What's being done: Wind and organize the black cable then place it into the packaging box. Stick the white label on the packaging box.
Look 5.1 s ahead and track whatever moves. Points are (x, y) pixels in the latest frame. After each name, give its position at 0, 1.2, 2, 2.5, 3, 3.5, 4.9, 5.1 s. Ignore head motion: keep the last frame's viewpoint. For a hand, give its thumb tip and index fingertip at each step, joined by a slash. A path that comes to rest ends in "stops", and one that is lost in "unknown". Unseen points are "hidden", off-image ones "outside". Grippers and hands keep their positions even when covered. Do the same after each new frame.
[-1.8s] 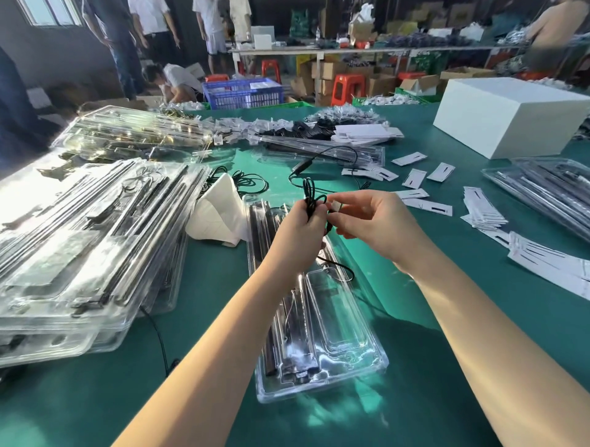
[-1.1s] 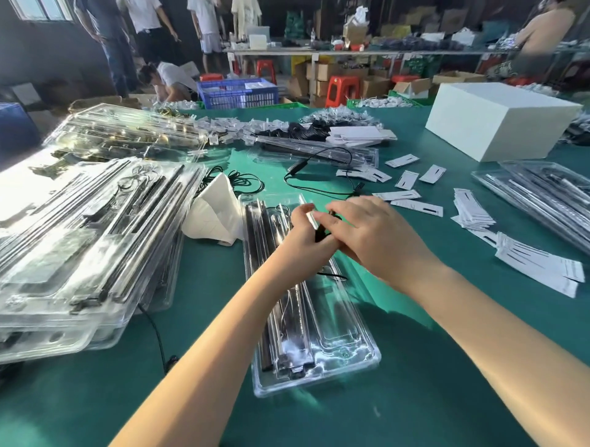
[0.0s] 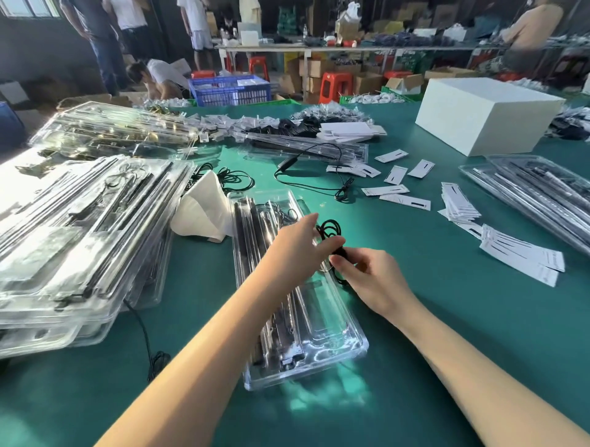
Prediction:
black cable bundle: (332, 238) (324, 239) (290, 296) (284, 308) (290, 280) stops
clear plastic packaging box: (292, 288) (279, 253) (278, 253) (279, 253) (284, 239) (282, 237) (282, 229) (281, 229)
white product label card: (405, 201) (405, 201) (405, 201) (405, 201) (405, 201) (402, 209) (317, 264) (312, 260)
left hand: (344, 238)/(321, 225) (288, 286)/(290, 278) (272, 275)/(267, 291) (308, 322)/(305, 285) (315, 297)/(320, 254) (315, 295)/(314, 254) (301, 270)/(301, 248) (301, 271)/(301, 250)
right hand: (331, 254)/(333, 268) (326, 252)/(323, 244) (315, 263)/(279, 269) (312, 280)/(304, 273) (411, 223)/(417, 204) (403, 211)/(407, 200) (342, 267)/(330, 258) (325, 253)/(320, 248)

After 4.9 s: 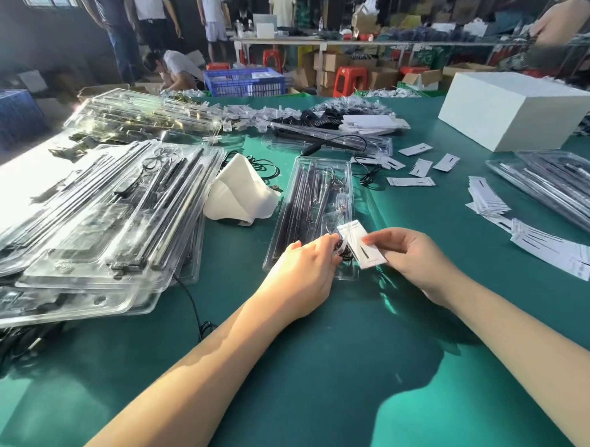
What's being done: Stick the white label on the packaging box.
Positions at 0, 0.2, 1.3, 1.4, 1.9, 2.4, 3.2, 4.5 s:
white product label card: (361, 244) (356, 240) (375, 242) (380, 250) (354, 235) (340, 232) (336, 229) (337, 237)
left hand: (335, 254)/(334, 233) (335, 255)/(333, 236) (333, 251)/(332, 228) (334, 250)/(335, 227) (335, 254)/(335, 233) (338, 255)/(337, 232) (341, 260)/(339, 241) (340, 276)/(340, 246)
right hand: (373, 254)/(362, 243) (357, 239)/(352, 234) (371, 244)/(363, 235) (377, 254)/(368, 244) (356, 244)/(347, 232) (344, 235)/(332, 224) (338, 242)/(343, 219) (362, 236)/(362, 229)

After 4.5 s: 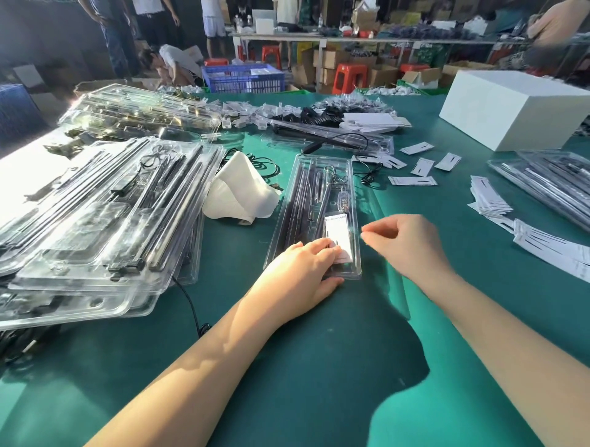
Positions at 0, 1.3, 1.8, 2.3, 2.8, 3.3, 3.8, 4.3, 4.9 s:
clear plastic packaging box: (317, 214) (318, 214) (315, 213) (309, 216) (309, 216) (307, 216) (304, 215) (306, 215) (313, 214)
white product label card: (338, 237) (339, 235) (337, 234) (330, 236) (332, 236) (330, 237) (326, 234) (326, 233) (336, 236)
left hand: (342, 277)/(342, 246) (348, 270)/(349, 254) (347, 271)/(346, 249) (340, 272)/(338, 248) (339, 276)/(338, 255) (340, 275)/(337, 254) (337, 272)/(337, 251) (337, 273)/(335, 257) (346, 273)/(344, 259)
right hand: (364, 236)/(364, 230) (352, 202)/(362, 214) (339, 230)/(339, 219) (329, 221)/(341, 223) (332, 218)/(347, 219) (328, 229)/(341, 226) (325, 222)/(328, 220) (323, 217)/(333, 224) (335, 219)/(358, 202)

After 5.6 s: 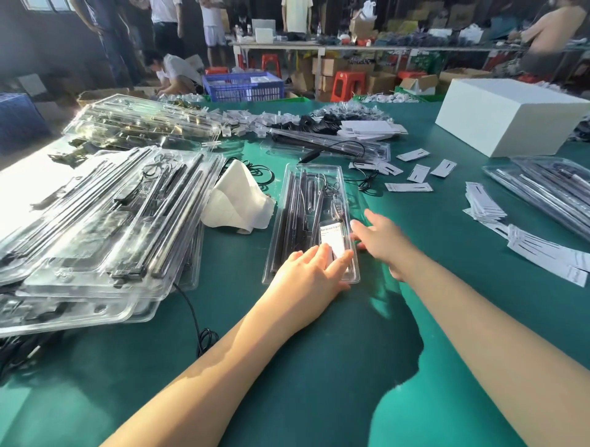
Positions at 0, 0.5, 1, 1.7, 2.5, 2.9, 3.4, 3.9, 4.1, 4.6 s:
black cable bundle: hidden hidden hidden hidden hidden (344, 248) (337, 232) (335, 233) (345, 244) (357, 256)
clear plastic packaging box: (313, 222) (330, 232) (330, 233) (330, 232) (330, 218) (323, 214) (298, 189) (295, 193) (315, 206) (337, 208)
white product label card: (333, 242) (349, 254) (351, 256) (348, 254) (350, 243) (351, 240) (344, 222) (340, 223) (353, 235) (367, 245)
left hand: (347, 281)/(350, 245) (352, 311)/(358, 275) (355, 306)/(359, 272) (368, 295)/(361, 264) (368, 277)/(348, 250) (326, 245)/(317, 247) (319, 236)/(308, 228) (317, 238)/(306, 231) (326, 245)/(319, 238) (336, 252)/(329, 242)
right hand: (351, 219)/(359, 210) (358, 221)/(366, 213) (340, 232)/(364, 235) (362, 241)/(360, 230) (362, 252)/(354, 265) (368, 249)/(360, 253) (360, 253)/(362, 250) (356, 257)/(364, 252) (370, 232)/(369, 226) (378, 229)/(370, 232)

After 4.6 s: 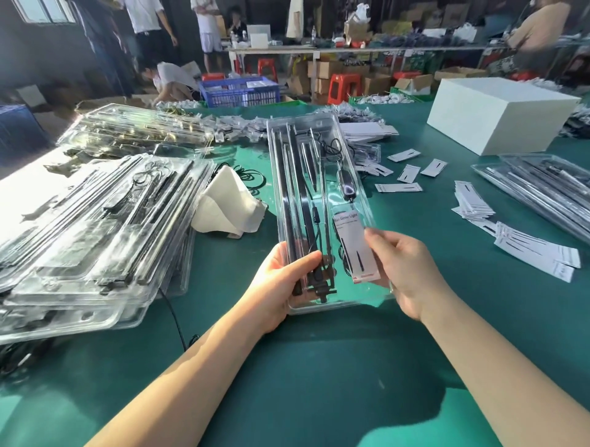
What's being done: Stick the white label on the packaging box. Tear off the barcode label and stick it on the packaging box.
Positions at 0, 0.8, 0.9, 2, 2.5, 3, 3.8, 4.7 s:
black cable bundle: (346, 257) hidden hidden (418, 253) stops
clear plastic packaging box: (324, 210) (351, 228) (363, 252) (352, 258) stops
white product label card: (356, 246) hidden hidden (431, 258) stops
barcode label backing sheet: (227, 205) (227, 205) (227, 205) (242, 184) (328, 238) (321, 260) (322, 271) (373, 269)
left hand: (322, 254)/(316, 244) (298, 245)/(292, 216) (304, 245)/(291, 215) (315, 268)/(317, 255) (317, 268)/(291, 189) (299, 196)/(290, 203) (300, 235)/(300, 201) (331, 245)/(343, 200)
right hand: (363, 231)/(356, 234) (443, 228)/(418, 223) (455, 259)/(431, 253) (271, 170)/(268, 165) (352, 242)/(343, 201) (330, 231)/(328, 219) (334, 237)/(361, 197) (357, 209)/(325, 216)

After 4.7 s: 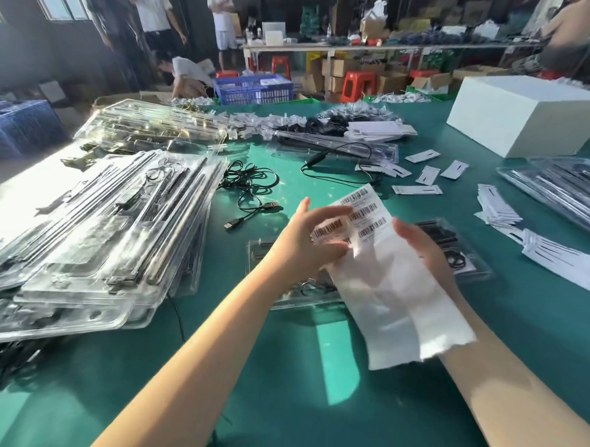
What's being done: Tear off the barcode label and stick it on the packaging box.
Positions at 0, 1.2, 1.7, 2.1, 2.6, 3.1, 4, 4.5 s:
barcode label backing sheet: (392, 277) (338, 292) (333, 293) (333, 294) (331, 294) (322, 239) (224, 217) (224, 217)
small barcode sticker: hidden hidden hidden (353, 254) (336, 251) (251, 200) (289, 205) hidden
left hand: (348, 249)/(362, 203) (351, 242)/(352, 242) (354, 248)/(354, 245) (351, 245)/(350, 246) (340, 238)/(341, 239) (237, 183)/(237, 187) (304, 195)/(297, 197) (319, 222)/(314, 224)
right hand: (377, 212)/(341, 219) (332, 256)/(348, 273) (327, 257)/(333, 264) (325, 260)/(331, 265) (324, 263)/(326, 260) (334, 210)/(340, 216) (312, 179)/(308, 205) (316, 218)/(316, 224)

